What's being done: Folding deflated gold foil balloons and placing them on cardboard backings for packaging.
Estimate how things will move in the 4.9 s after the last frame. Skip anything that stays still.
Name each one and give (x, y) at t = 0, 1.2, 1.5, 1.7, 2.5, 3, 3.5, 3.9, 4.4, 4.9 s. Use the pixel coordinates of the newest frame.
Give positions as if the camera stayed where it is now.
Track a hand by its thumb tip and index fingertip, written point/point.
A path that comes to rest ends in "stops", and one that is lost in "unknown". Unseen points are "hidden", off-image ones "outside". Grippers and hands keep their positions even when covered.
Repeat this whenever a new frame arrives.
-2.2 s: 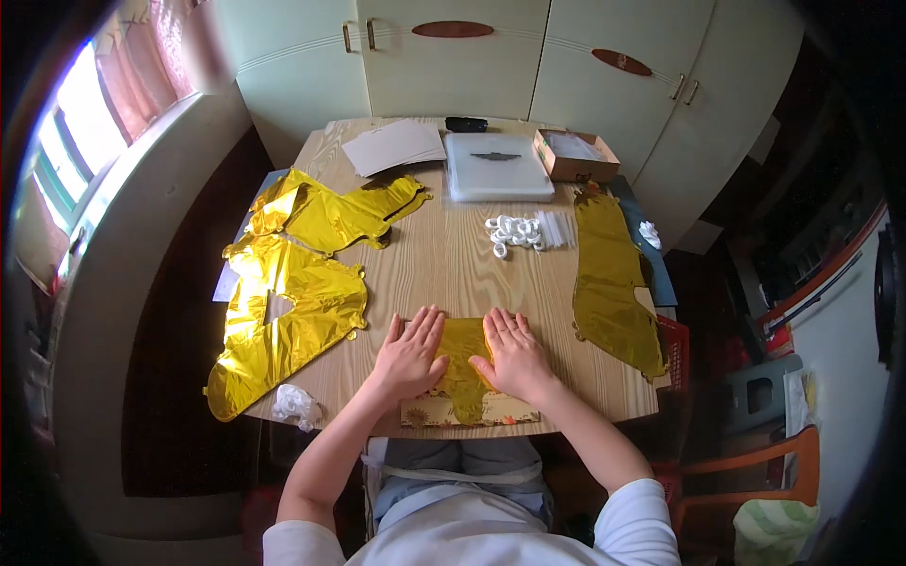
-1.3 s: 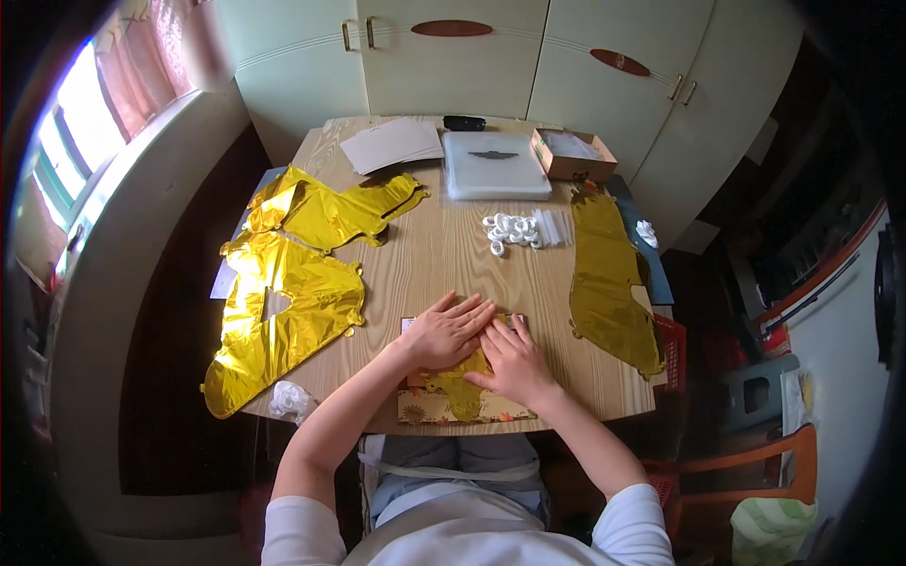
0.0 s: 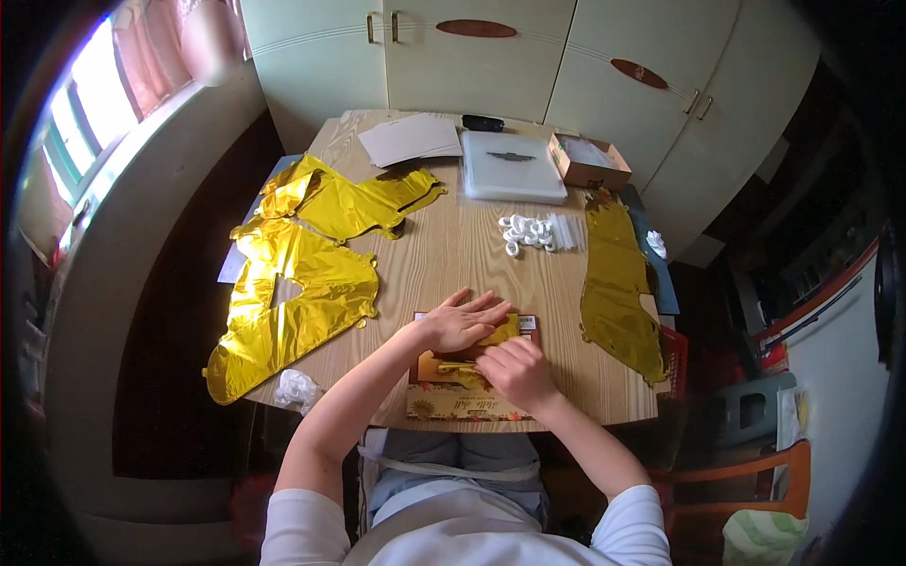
folded gold foil balloon: (464, 355) (467, 352) (467, 353) (467, 352) (469, 353) (469, 361) (473, 379) stops
printed cardboard backing card: (473, 375) (473, 375) (473, 375) (473, 375) (473, 375) (477, 380) (476, 399) stops
left hand: (486, 328)/(505, 311) (489, 322)/(506, 308) (488, 328)/(504, 315) (489, 330)/(505, 318) (489, 333)/(508, 308) (493, 366)/(512, 329) (493, 396)/(515, 366) (495, 394)/(514, 371) (492, 395)/(503, 353) (483, 398)/(481, 345)
right hand: (486, 370)/(486, 362) (490, 342)/(496, 349) (479, 370)/(489, 360) (485, 359)/(494, 362) (475, 417)/(486, 380) (475, 432)/(488, 391) (471, 458)/(486, 420) (512, 361)/(509, 345) (503, 368)/(507, 342) (489, 401)/(506, 344)

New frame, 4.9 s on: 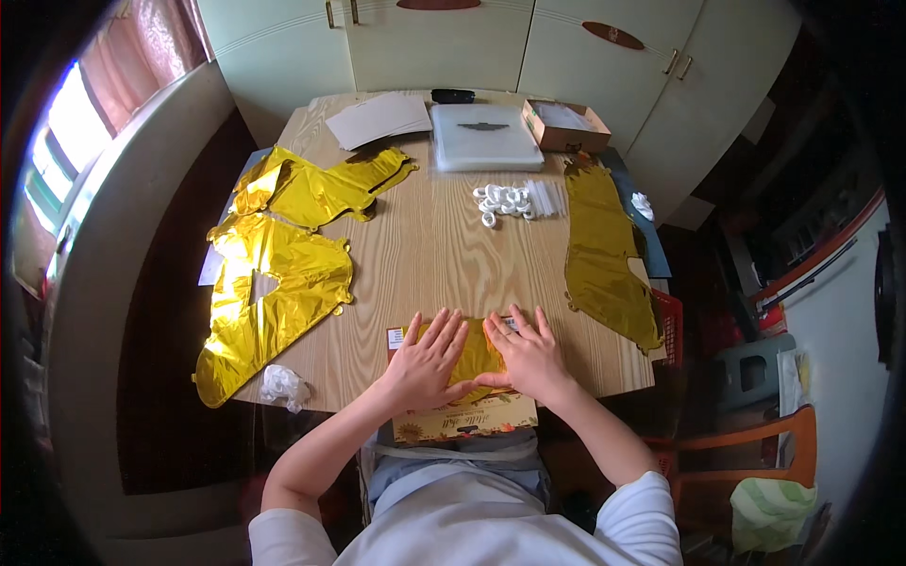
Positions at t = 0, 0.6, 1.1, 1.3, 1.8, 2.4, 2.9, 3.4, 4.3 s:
folded gold foil balloon: (464, 359) (454, 360) (458, 361) (459, 360) (458, 360) (459, 366) (444, 380) (408, 347) (454, 351)
printed cardboard backing card: (462, 382) (462, 382) (462, 382) (462, 382) (464, 387) (599, 433) (570, 333) (468, 347) (464, 352)
right hand: (476, 380)/(489, 318) (479, 390)/(490, 321) (479, 388)/(491, 321) (480, 390)/(488, 330) (475, 444)/(470, 431) (647, 444)/(648, 443) (618, 337)/(620, 312) (515, 352)/(513, 327) (475, 364)/(481, 307)

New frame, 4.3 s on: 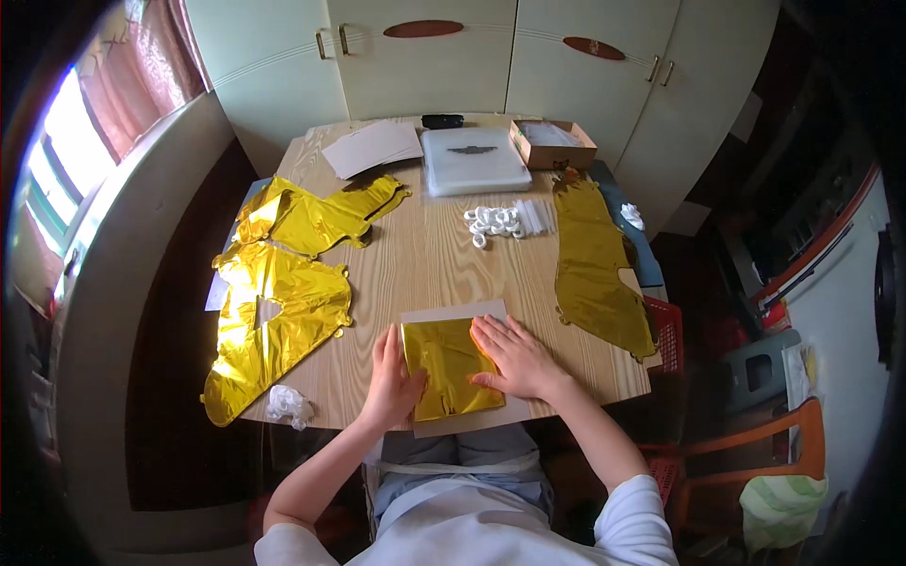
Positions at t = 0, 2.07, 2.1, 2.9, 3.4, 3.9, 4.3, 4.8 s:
folded gold foil balloon: (452, 368) (405, 414) (399, 413) (379, 420) (399, 432) (404, 421) (403, 409) (407, 411)
printed cardboard backing card: (462, 368) (416, 407) (410, 407) (389, 409) (412, 426) (417, 416) (416, 404) (418, 405)
clear plastic bag with warning text: hidden hidden hidden (461, 157) (465, 281) (465, 296) (467, 313) (446, 343)
left hand: (412, 362)/(399, 330) (397, 449)/(400, 441) (396, 450)/(399, 442) (376, 457)/(380, 448) (394, 466)/(403, 458) (396, 452)/(405, 445) (404, 437)/(409, 431) (423, 435)/(430, 429)
right hand: (472, 380)/(476, 324) (469, 190)/(468, 165) (474, 180)/(474, 152) (450, 166)/(457, 169) (450, 341)/(451, 318) (444, 340)/(446, 338) (440, 354)/(440, 348) (434, 370)/(435, 372)

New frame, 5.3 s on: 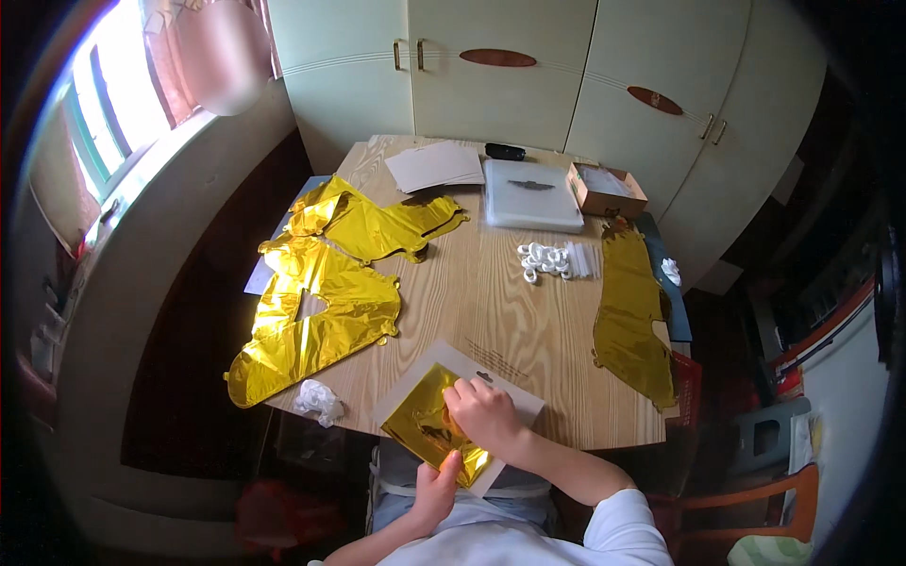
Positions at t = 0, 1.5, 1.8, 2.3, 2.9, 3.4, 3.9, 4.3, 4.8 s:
folded gold foil balloon: (442, 424) (468, 406) (473, 396) (472, 395) (479, 386) (484, 368) (492, 352) (481, 355) (483, 359)
printed cardboard backing card: (456, 417) (473, 398) (477, 390) (476, 389) (483, 380) (484, 364) (494, 360) (482, 362) (483, 359)
clear plastic bag with warning text: (484, 379) (473, 397) (477, 390) (476, 389) (483, 380) (484, 364) (494, 356) (482, 358) (483, 358)
small white ribbon coil: (529, 275) (529, 275) (529, 275) (529, 275) (529, 275) (529, 275) (531, 277) (507, 366) hidden
left hand: (455, 457)/(460, 454) (448, 460)/(463, 456) (460, 462)/(465, 453) (463, 462)/(463, 452) (430, 423)/(441, 404) (445, 406)/(452, 388) (441, 374)/(445, 359) (429, 376)/(442, 358) (436, 387)/(444, 368)
right hand: (458, 401)/(461, 403) (462, 453)/(459, 437) (471, 443)/(467, 428) (489, 443)/(485, 428) (511, 439)/(503, 424) (505, 411)/(501, 401) (530, 286)/(530, 279) (522, 374)/(521, 366) (515, 401)/(512, 393)

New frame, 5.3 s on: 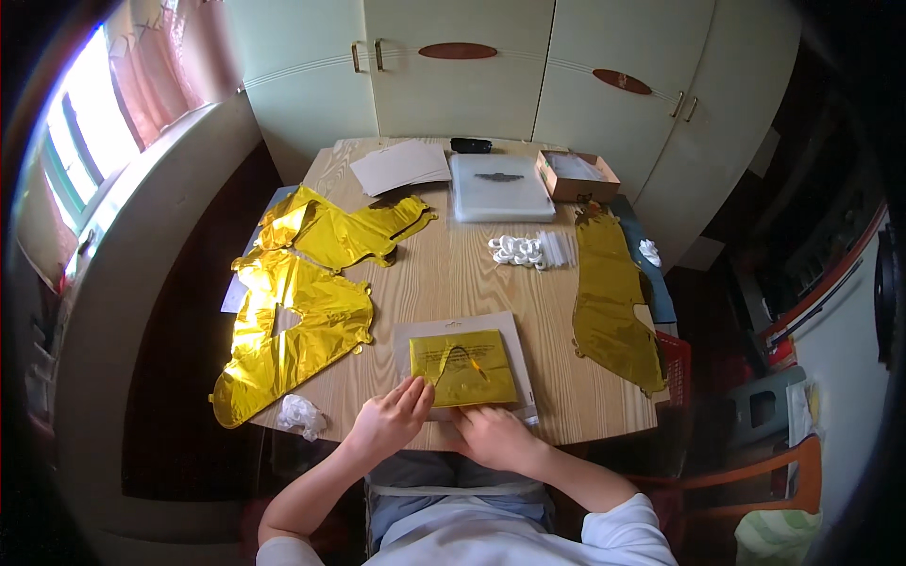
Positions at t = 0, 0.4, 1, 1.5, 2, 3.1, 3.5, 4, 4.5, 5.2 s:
translucent plastic straw: hidden hidden hidden hidden (526, 419) (512, 383) (511, 373) hidden hidden hidden
left hand: (416, 408)/(426, 386) (419, 412)/(428, 388) (455, 402)/(461, 369) (477, 429)/(486, 380) (473, 416)/(482, 377) (475, 424)/(484, 381) (467, 413)/(474, 378) (438, 417)/(446, 389) stops
right hand: (449, 445)/(456, 414) (445, 457)/(452, 417) (577, 256)/(580, 260) (578, 260)/(586, 257) (542, 436)/(536, 431) (513, 413)/(512, 394) (510, 416)/(511, 389) (503, 392)/(516, 380) (520, 380)/(517, 371) (495, 406)/(489, 379)

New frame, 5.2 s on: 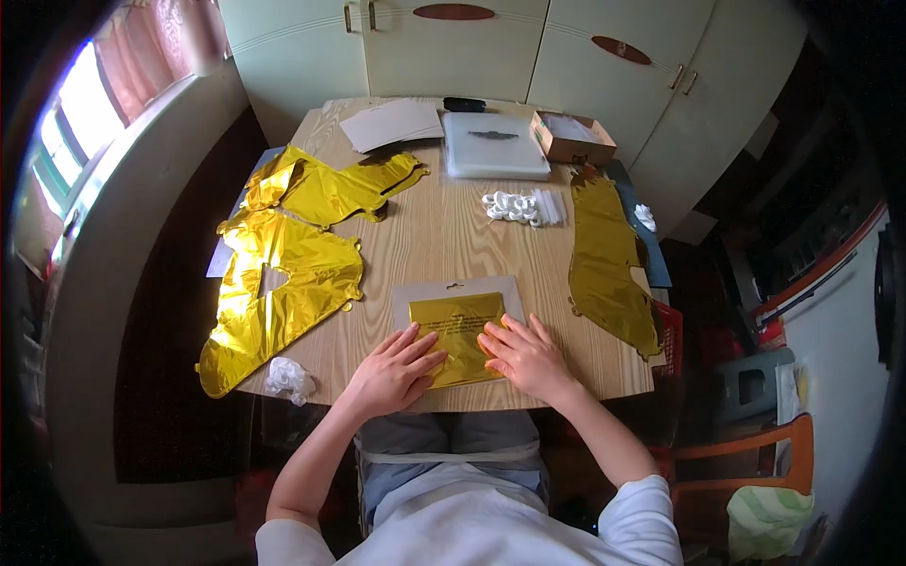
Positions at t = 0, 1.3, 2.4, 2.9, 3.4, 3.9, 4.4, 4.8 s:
folded gold foil balloon: (462, 340) (480, 335) (470, 350) stops
translucent plastic straw: hidden (538, 341) (525, 360) stops
left hand: (429, 379)/(442, 352) (443, 371)/(451, 346) (423, 386)/(431, 357) (410, 414)/(413, 403) (406, 399)/(403, 399) (405, 389)/(403, 377) (474, 425)/(471, 386) (439, 426)/(431, 387)
right hand: (489, 364)/(483, 337) (438, 411)/(442, 408) (547, 425)/(564, 378) (532, 417)/(538, 394) (532, 387)/(539, 391) (534, 382)/(537, 374) (504, 407)/(494, 391) (524, 401)/(517, 387)

